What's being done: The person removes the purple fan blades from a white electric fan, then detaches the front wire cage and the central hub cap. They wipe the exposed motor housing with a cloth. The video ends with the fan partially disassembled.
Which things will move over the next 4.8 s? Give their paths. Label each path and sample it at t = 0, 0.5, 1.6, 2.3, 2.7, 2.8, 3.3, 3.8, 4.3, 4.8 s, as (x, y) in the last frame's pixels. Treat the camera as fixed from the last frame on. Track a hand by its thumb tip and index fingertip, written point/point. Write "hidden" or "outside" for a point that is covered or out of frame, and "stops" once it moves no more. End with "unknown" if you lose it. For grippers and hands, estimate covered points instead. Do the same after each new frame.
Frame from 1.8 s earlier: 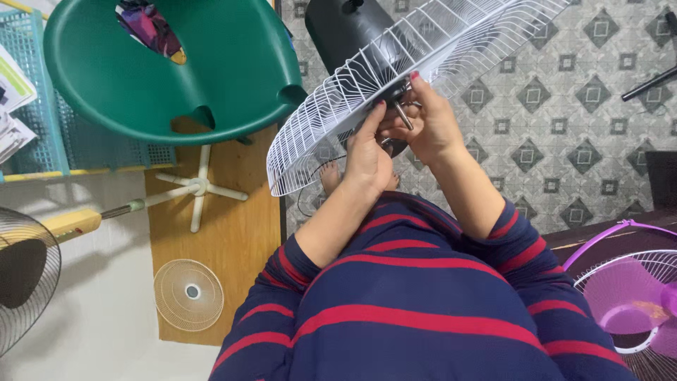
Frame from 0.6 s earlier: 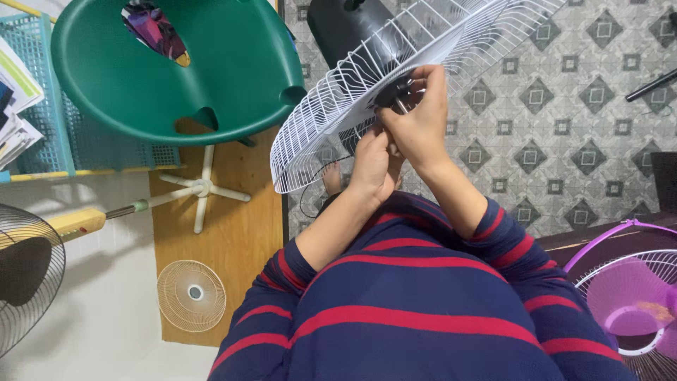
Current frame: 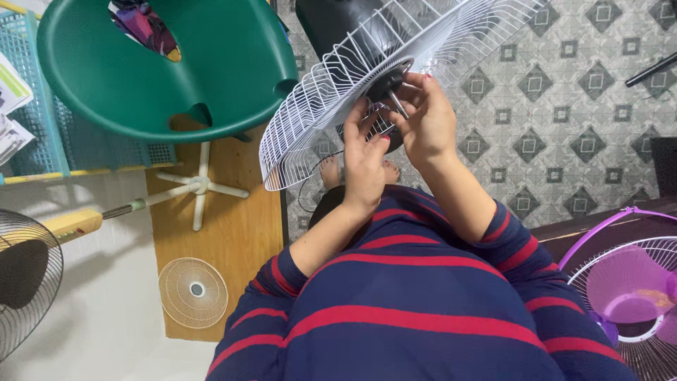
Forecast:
black plastic retaining nut: (387, 86) (391, 85) (383, 94) (396, 112) (395, 112) (395, 112) (394, 111) (393, 111) (389, 97) (385, 93)
white wire rear fan cage: (390, 70) (390, 70) (390, 70) (392, 86) (396, 96) (398, 97) (380, 95) (383, 93) (389, 78) (380, 77)
pedestal fan with black motor housing: (343, 23) (343, 23) (343, 23) (337, 55) (345, 54) (345, 53) (327, 53) (326, 58) (332, 45) (324, 41)
left hand: (385, 141)/(364, 99) (398, 141)/(370, 96) (372, 128)/(375, 105) (371, 119)/(382, 114) (374, 119)/(380, 119) (375, 120)/(380, 120) (373, 115)/(377, 112) (380, 111)/(386, 101) (370, 110)/(379, 102) (369, 105)/(377, 104)
right hand: (429, 79)/(406, 77) (435, 79)/(411, 73) (401, 99)/(393, 86) (376, 115)/(396, 100) (383, 114)/(401, 97) (386, 114)/(401, 100) (364, 120)/(389, 98) (370, 129)/(387, 106) (381, 121)/(381, 100) (407, 118)/(402, 83)

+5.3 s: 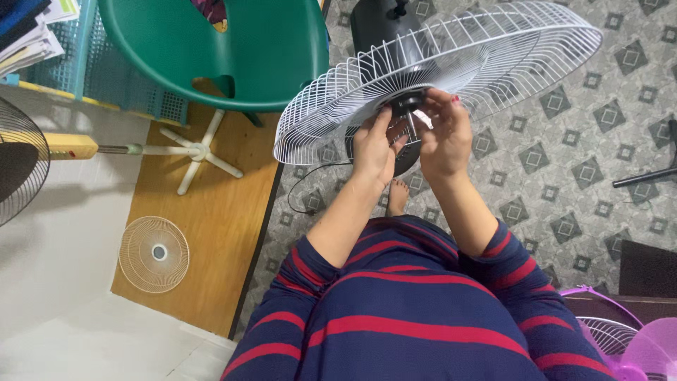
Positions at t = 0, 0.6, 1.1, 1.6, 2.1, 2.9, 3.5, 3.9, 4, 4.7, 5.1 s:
black plastic retaining nut: (406, 103) (403, 101) (403, 102) (402, 101) (402, 101) (405, 101) (401, 105) (403, 104) (405, 108) (412, 118) (409, 122)
left hand: (384, 111)/(388, 106) (370, 119)/(382, 109) (385, 139)/(378, 108) (391, 142)/(382, 109) (395, 140)/(381, 102) (399, 139)/(387, 105) (392, 139)/(375, 106) (389, 134)/(381, 106) (387, 133)/(383, 107) (405, 137)/(394, 122) (402, 140)/(391, 126)
right hand: (457, 103)/(435, 95) (468, 103)/(443, 100) (475, 109)/(444, 93) (474, 107)/(441, 98) (461, 107)/(430, 101) (464, 104)/(434, 100) (464, 109)/(439, 100) (453, 105)/(424, 99) (453, 105)/(427, 97) (430, 122)/(424, 99) (427, 123)/(423, 104)

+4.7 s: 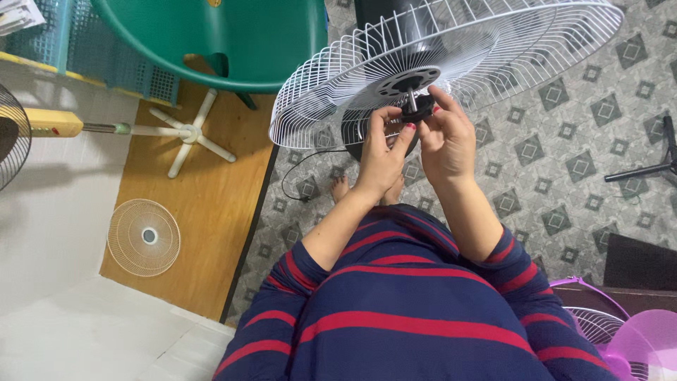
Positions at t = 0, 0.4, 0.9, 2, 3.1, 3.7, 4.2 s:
black plastic retaining nut: (418, 109) (415, 113) (421, 114) (446, 107) (441, 112) stops
left hand: (410, 128)/(399, 113) (408, 131)/(397, 116) (412, 124)/(406, 109) (401, 97)/(416, 101) (401, 98)/(410, 98) (403, 93)/(416, 88) (407, 100)/(409, 98)
right hand: (437, 114)/(431, 90) (434, 114)/(430, 95) (425, 120)/(432, 105) (453, 114)/(456, 107) (449, 121)/(449, 110) stops

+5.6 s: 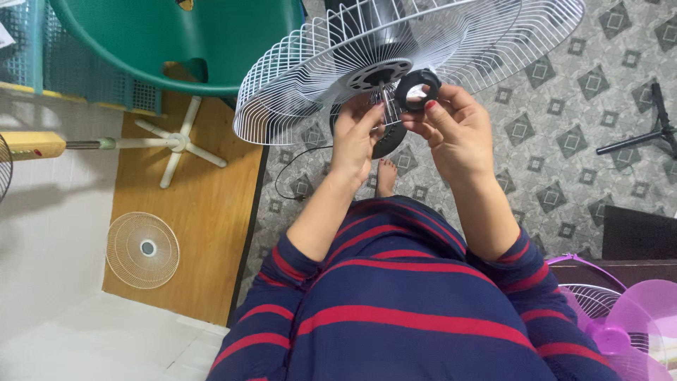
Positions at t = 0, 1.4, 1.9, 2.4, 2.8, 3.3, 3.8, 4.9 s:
black plastic retaining nut: (418, 91) (461, 127) (629, 210) (579, 338) (536, 344) (548, 321) stops
white wire rear fan cage: (391, 64) (391, 64) (391, 64) (391, 64) (391, 64) (391, 64) (422, 71) (450, 94)
left hand: (377, 109)/(371, 95) (367, 130)/(369, 121) (399, 136)/(399, 138) (396, 135)/(405, 126) (368, 127)/(375, 113) (373, 126)/(380, 110) (339, 168)/(333, 153) (313, 100)/(322, 78)
right hand: (432, 101)/(428, 89) (410, 146)/(426, 146) (520, 168)/(517, 163) (538, 308)/(539, 309) (519, 329)/(518, 335) (515, 183)/(520, 177) (418, 104)/(411, 101) (428, 119)/(422, 100)

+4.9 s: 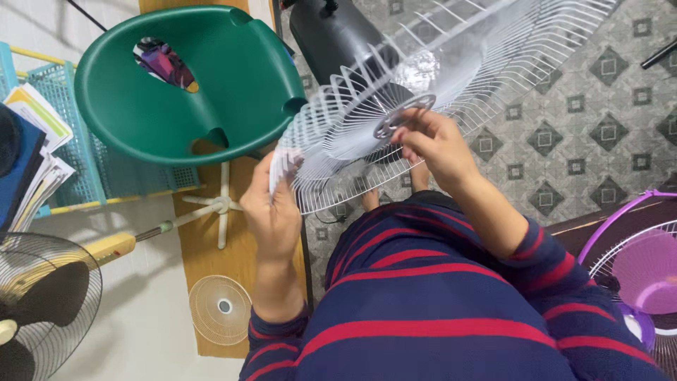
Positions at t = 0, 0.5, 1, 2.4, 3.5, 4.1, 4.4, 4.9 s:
white wire rear fan cage: (413, 111) (527, 150) (638, 173) (635, 305) (660, 302) stops
pedestal fan with black motor housing: (341, 44) (341, 44) (341, 44) (341, 44) (341, 44) (356, 65) (346, 66) (344, 48)
left hand: (284, 171)/(286, 150) (415, 253)/(417, 203) (368, 108)/(391, 101) (365, 101)/(385, 97) (327, 140)/(319, 121) (348, 129)/(342, 119) (337, 118)/(325, 96) (536, 140)/(546, 109)
right hand: (405, 136)/(396, 118) (533, 142)/(506, 130) (642, 131)/(634, 125) (645, 281)/(639, 279) (599, 156)/(620, 140) (390, 111)/(399, 85) (399, 105)/(405, 62) outside

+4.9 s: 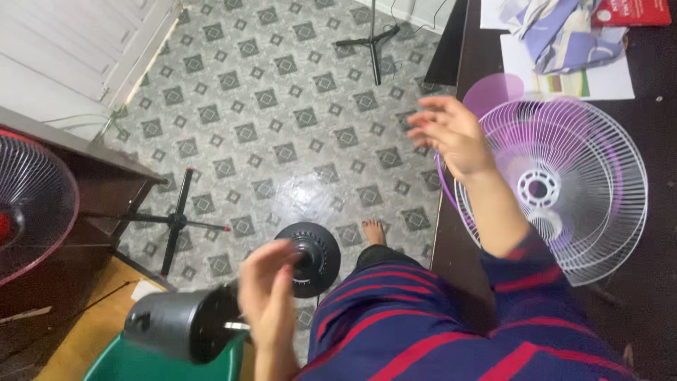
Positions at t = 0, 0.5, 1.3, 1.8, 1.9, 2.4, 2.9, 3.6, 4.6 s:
lavender and white patterned cloth: (566, 32) (566, 32) outside outside outside (363, 12) (205, 198) (209, 244) (194, 229)
left hand: (288, 266)/(277, 247) (420, 86)/(425, 81) (445, 32)/(444, 22) (439, 36)/(431, 18) (445, 31)/(431, 5) (332, 91)/(324, 46) (273, 186)/(246, 156) (274, 220)/(235, 195) (242, 189)/(250, 176)
right hand: (425, 125)/(421, 103) (462, 81)/(475, 51) (501, 27)/(517, 14) outside outside (493, 46)/(490, 35) (329, 167)/(326, 109) (262, 131)/(268, 134) (272, 180)/(268, 171)

